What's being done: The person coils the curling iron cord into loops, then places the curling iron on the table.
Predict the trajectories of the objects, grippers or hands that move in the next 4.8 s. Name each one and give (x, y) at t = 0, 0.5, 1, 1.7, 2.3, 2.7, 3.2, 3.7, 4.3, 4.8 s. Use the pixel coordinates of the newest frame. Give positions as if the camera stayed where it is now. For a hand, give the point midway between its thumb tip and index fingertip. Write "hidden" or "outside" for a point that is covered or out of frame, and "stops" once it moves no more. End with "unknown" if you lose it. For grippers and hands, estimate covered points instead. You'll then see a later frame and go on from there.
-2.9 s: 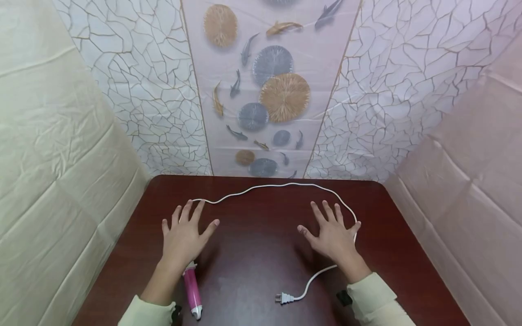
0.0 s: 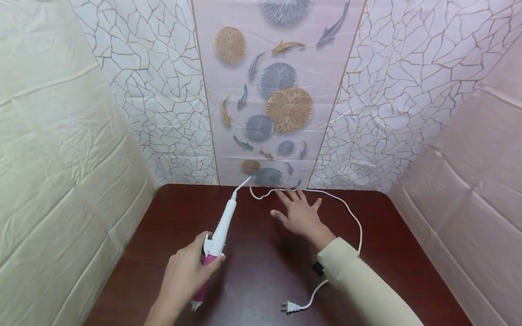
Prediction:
pink and white curling iron with cord: (214, 251) (227, 250) (230, 239) (236, 239) (247, 236) (249, 223) (251, 225) (254, 241) (255, 243) (243, 229)
left hand: (223, 246) (235, 249) (232, 238) (238, 237) (244, 240) (251, 226) (253, 226) (255, 240) (256, 243) (244, 230)
right hand: (278, 199) (275, 195) (290, 199) (297, 205) (301, 222) (296, 252) (287, 268) (299, 215) (290, 200) (289, 231)

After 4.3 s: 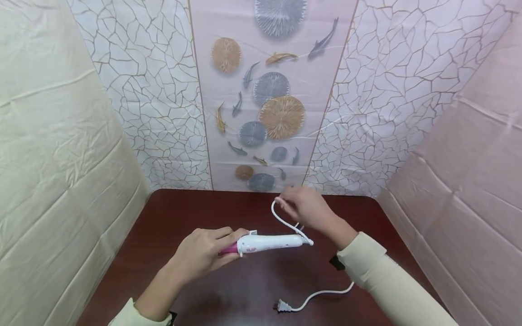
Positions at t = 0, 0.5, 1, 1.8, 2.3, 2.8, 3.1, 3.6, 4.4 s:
pink and white curling iron with cord: (249, 244) (238, 230) (230, 224) (232, 235) (240, 242) (242, 242) (244, 242) (239, 235) (234, 221)
left hand: (250, 244) (238, 232) (231, 227) (233, 236) (242, 243) (245, 244) (245, 243) (238, 236) (232, 222)
right hand: (283, 203) (282, 233) (284, 261) (291, 238) (296, 207) (297, 197) (297, 193) (293, 208) (281, 257)

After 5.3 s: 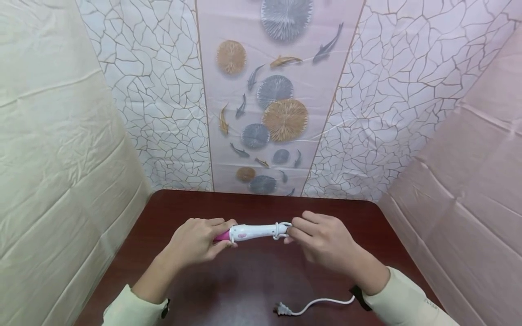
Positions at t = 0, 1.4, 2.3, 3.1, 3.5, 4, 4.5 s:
pink and white curling iron with cord: (241, 233) (251, 237) (242, 220) (248, 231) (252, 239) (256, 241) (253, 234)
left hand: (241, 235) (248, 238) (238, 221) (246, 230) (250, 238) (254, 240) (250, 233)
right hand: (292, 233) (305, 206) (287, 261) (297, 230) (299, 208) (305, 197) (302, 210)

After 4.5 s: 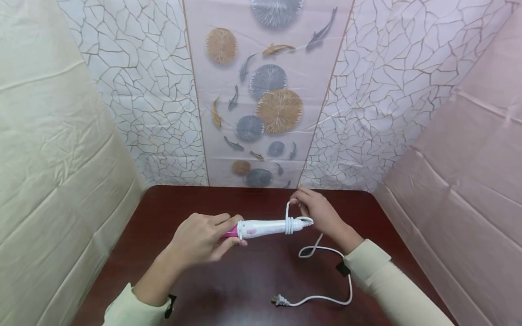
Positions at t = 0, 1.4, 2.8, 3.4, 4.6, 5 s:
pink and white curling iron with cord: (249, 229) (244, 218) (255, 241) (251, 233) (245, 215) (247, 219)
left hand: (246, 229) (241, 219) (251, 240) (250, 232) (239, 215) (240, 219)
right hand: (297, 204) (287, 237) (307, 182) (300, 199) (287, 246) (291, 222)

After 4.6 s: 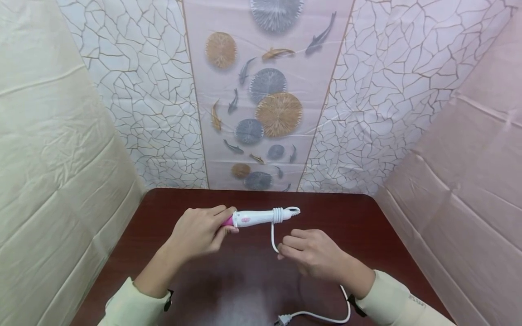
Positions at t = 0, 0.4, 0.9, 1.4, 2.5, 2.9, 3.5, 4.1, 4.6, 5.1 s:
pink and white curling iron with cord: (244, 218) (246, 222) (251, 234) (253, 240) (244, 217) (243, 216) (247, 221) (252, 233) (261, 241) (259, 236)
left hand: (237, 219) (239, 222) (248, 234) (250, 239) (240, 219) (240, 218) (243, 223) (249, 234) (258, 242) (255, 237)
right hand: (286, 250) (290, 226) (296, 202) (303, 182) (282, 234) (277, 250) (283, 234) (296, 199) (302, 187) (296, 205)

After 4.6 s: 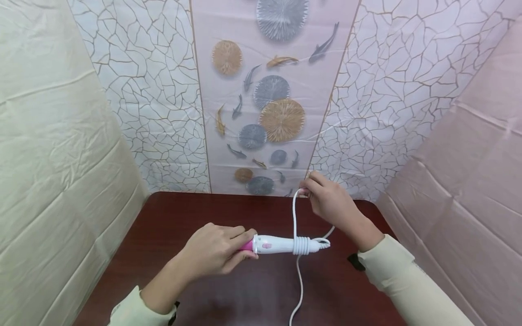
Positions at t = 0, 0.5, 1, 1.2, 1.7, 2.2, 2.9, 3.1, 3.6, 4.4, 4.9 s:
pink and white curling iron with cord: (264, 244) (262, 240) (254, 228) (253, 227) (250, 225) (256, 233) (262, 248) (264, 250) (267, 254) (257, 230) (252, 227)
left hand: (262, 244) (259, 240) (251, 229) (250, 227) (248, 226) (252, 234) (259, 249) (261, 251) (265, 254) (255, 231) (251, 228)
right hand: (305, 191) (299, 209) (292, 238) (288, 249) (287, 264) (293, 241) (303, 208) (307, 200) (310, 198) (293, 245) (292, 267)

